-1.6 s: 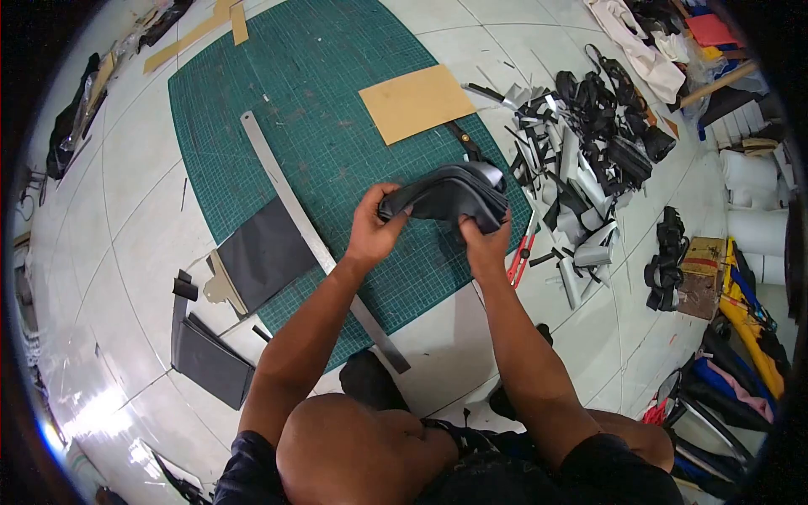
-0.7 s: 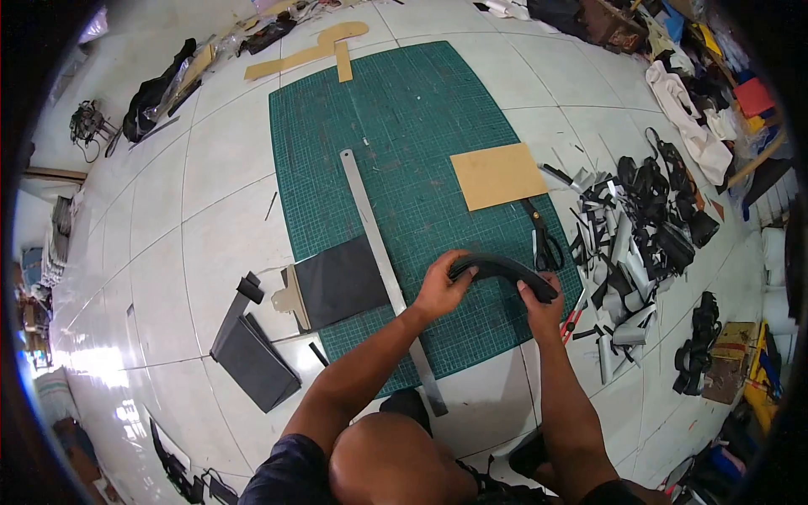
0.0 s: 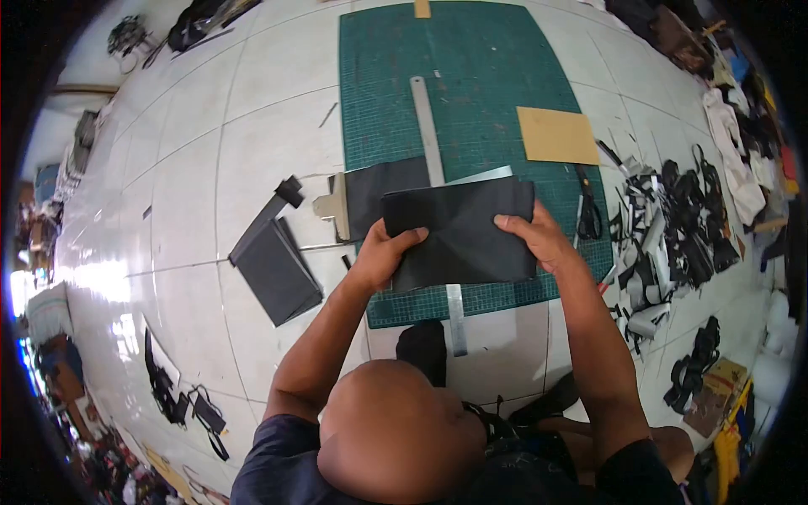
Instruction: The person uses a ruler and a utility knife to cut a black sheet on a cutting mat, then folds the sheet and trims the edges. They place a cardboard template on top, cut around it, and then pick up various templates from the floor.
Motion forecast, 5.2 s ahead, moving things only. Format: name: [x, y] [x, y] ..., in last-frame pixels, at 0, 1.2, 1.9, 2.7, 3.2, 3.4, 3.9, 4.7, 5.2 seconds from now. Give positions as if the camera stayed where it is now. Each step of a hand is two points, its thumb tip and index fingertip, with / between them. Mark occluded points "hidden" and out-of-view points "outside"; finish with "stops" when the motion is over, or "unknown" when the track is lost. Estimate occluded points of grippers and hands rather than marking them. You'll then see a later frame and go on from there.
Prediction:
loose stack of black sheets: [460, 234] [274, 275] stops
rectangular stack of black sheets: [383, 183] [383, 183] [383, 183] [387, 215] [383, 212] [400, 200] [427, 181] [428, 210] [426, 206]
large metal bulldog clip: [332, 207] [332, 207] [332, 207] [346, 223] [350, 216] [373, 211] [494, 188] [486, 180] [486, 180]
long steel ruler: [433, 170] [433, 170] [448, 217] [548, 229] [546, 225] [545, 223] [541, 202] stops
rectangular tan cardboard template: [558, 136] [558, 136] [558, 136] [558, 136] [558, 136] [558, 136] [558, 136] [574, 132] [430, 204]
left hand: [424, 230]/[424, 223] [273, 296]/[274, 293] [307, 225]/[299, 216] [426, 199]/[447, 190] [427, 195]/[446, 188] [445, 179]/[454, 170] [401, 159]/[390, 164] [367, 204]/[359, 200] [378, 209]/[369, 206]
right hand: [498, 217]/[500, 198] [488, 235]/[488, 230] [442, 278]/[465, 257] [543, 278]/[556, 267] [543, 275]/[555, 266] [544, 273]/[556, 264] [567, 238]/[578, 232] [621, 160]/[624, 158] [471, 204]/[479, 202]

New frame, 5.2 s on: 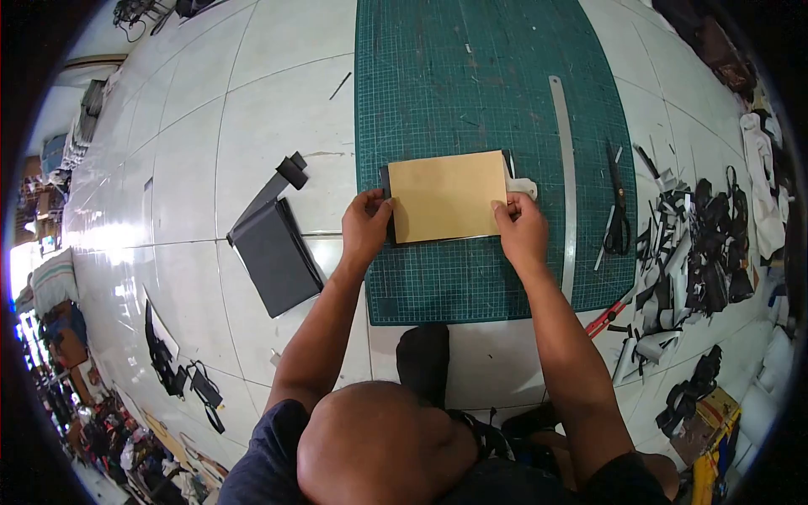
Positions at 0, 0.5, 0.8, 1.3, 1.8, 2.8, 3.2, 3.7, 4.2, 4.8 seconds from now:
large metal bulldog clip: [519, 186] [519, 186] [519, 186] [519, 186] [519, 186] [511, 191] [549, 174] [595, 183] stops
long steel ruler: [569, 202] [569, 202] [569, 202] [569, 202] [569, 202] [569, 202] [569, 202] [569, 228] [517, 217] [497, 223]
left hand: [389, 200]/[380, 193] [390, 200]/[382, 195] [388, 200]/[380, 195] [389, 199]/[381, 194] [389, 201]/[377, 185] [478, 227]/[481, 173] [478, 226]/[481, 171] [477, 228]/[481, 173] [478, 226]/[476, 171] [478, 228]/[482, 167]
right hand: [495, 205]/[504, 202] [491, 210]/[503, 196] [490, 209]/[502, 193] [491, 209]/[499, 190] [491, 208]/[499, 190] [525, 188]/[530, 192] [570, 174]/[564, 177] [561, 276]/[575, 274] [509, 283]/[528, 267] [493, 278]/[512, 264]

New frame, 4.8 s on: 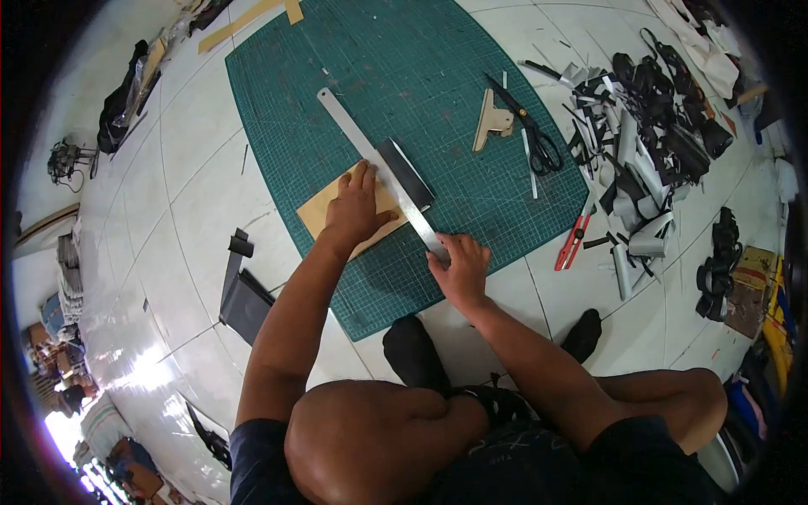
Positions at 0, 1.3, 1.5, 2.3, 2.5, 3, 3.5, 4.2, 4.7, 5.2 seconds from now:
red utility knife: [573, 240] [573, 240] [573, 240] [573, 240] [573, 240] [573, 240] [573, 242] [417, 171] [384, 163] [447, 245]
right hand: [430, 255]/[440, 234] [430, 252]/[439, 233] [429, 253]/[438, 235] [428, 252]/[440, 233] [429, 253]/[440, 233] [428, 253]/[439, 234] [571, 208]/[595, 210] [425, 200]/[433, 185] [395, 190]/[404, 178] [456, 273]/[464, 261]

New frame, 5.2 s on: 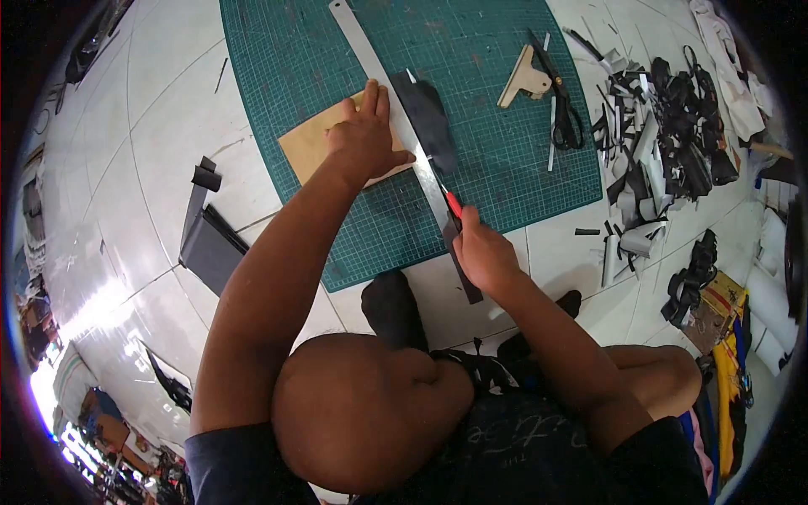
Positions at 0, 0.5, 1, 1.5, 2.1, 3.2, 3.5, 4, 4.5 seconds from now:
red utility knife: [453, 203] [405, 97] [437, 167] [437, 133] [418, 126] [400, 94] [453, 203] [419, 107] [427, 147]
right hand: [458, 235]/[467, 222] [412, 132]/[426, 118] [441, 204]/[455, 183] [445, 173]/[456, 158] [426, 161]/[437, 142] [411, 133]/[422, 114] [456, 232]/[467, 216] [428, 145]/[438, 128] [433, 183]/[442, 162]

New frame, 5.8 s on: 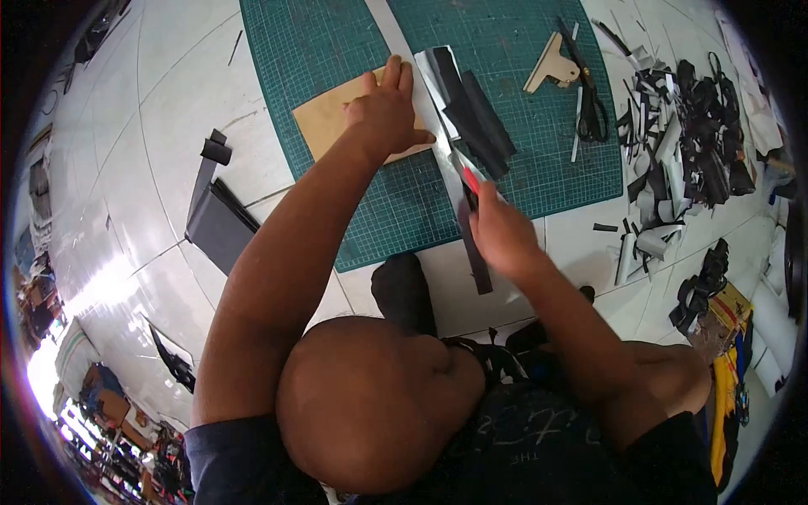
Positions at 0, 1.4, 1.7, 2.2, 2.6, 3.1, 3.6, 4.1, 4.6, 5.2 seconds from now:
long steel ruler: [438, 136] [436, 133] [432, 123] [425, 106] [421, 104] [429, 113] [424, 105] stops
red utility knife: [471, 179] [474, 187] [485, 135] [438, 87] [427, 78] [465, 171] [435, 79] [437, 101] [443, 85] [444, 77]
bunch of black and silver offcut strips: [470, 111] [470, 111] [470, 111] [470, 111] [470, 111] [470, 111] [470, 111] [470, 111] [472, 89] [523, 70]
left hand: [430, 140]/[404, 64] [432, 142]/[406, 66] [432, 139]/[406, 63] [428, 135]/[402, 67] [414, 128]/[403, 67] [427, 138]/[404, 64] [422, 132]/[403, 64] [425, 132]/[404, 66] stops
right hand: [474, 215]/[486, 196] [481, 220]/[492, 207] [489, 169]/[501, 161] [436, 125]/[453, 111] [430, 111]/[444, 98] [468, 208]/[479, 191] [436, 112]/[450, 102] [441, 137]/[457, 123] [442, 120]/[458, 113] [447, 111]/[460, 104]

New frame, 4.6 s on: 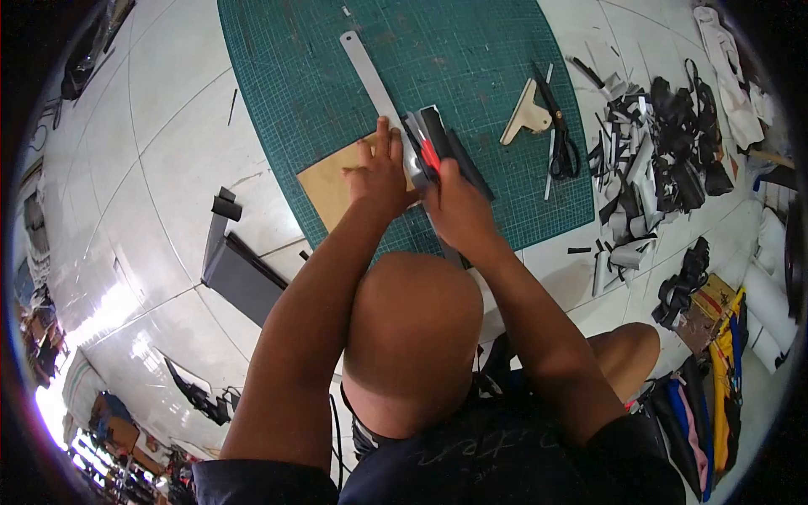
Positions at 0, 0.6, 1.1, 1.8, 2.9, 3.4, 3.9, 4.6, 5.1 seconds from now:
red utility knife: [429, 155] [430, 146] [413, 142] [421, 150] [425, 153] [415, 147] [436, 173] [434, 187] [430, 173]
bunch of black and silver offcut strips: [454, 151] [499, 135] stops
right hand: [430, 189]/[443, 179] [434, 179]/[444, 169] [422, 173]/[429, 159] [419, 179]/[431, 168] [426, 181]/[439, 172] [420, 180]/[432, 167] [441, 201]/[450, 192] [446, 217]/[449, 211] [429, 200]/[441, 192]

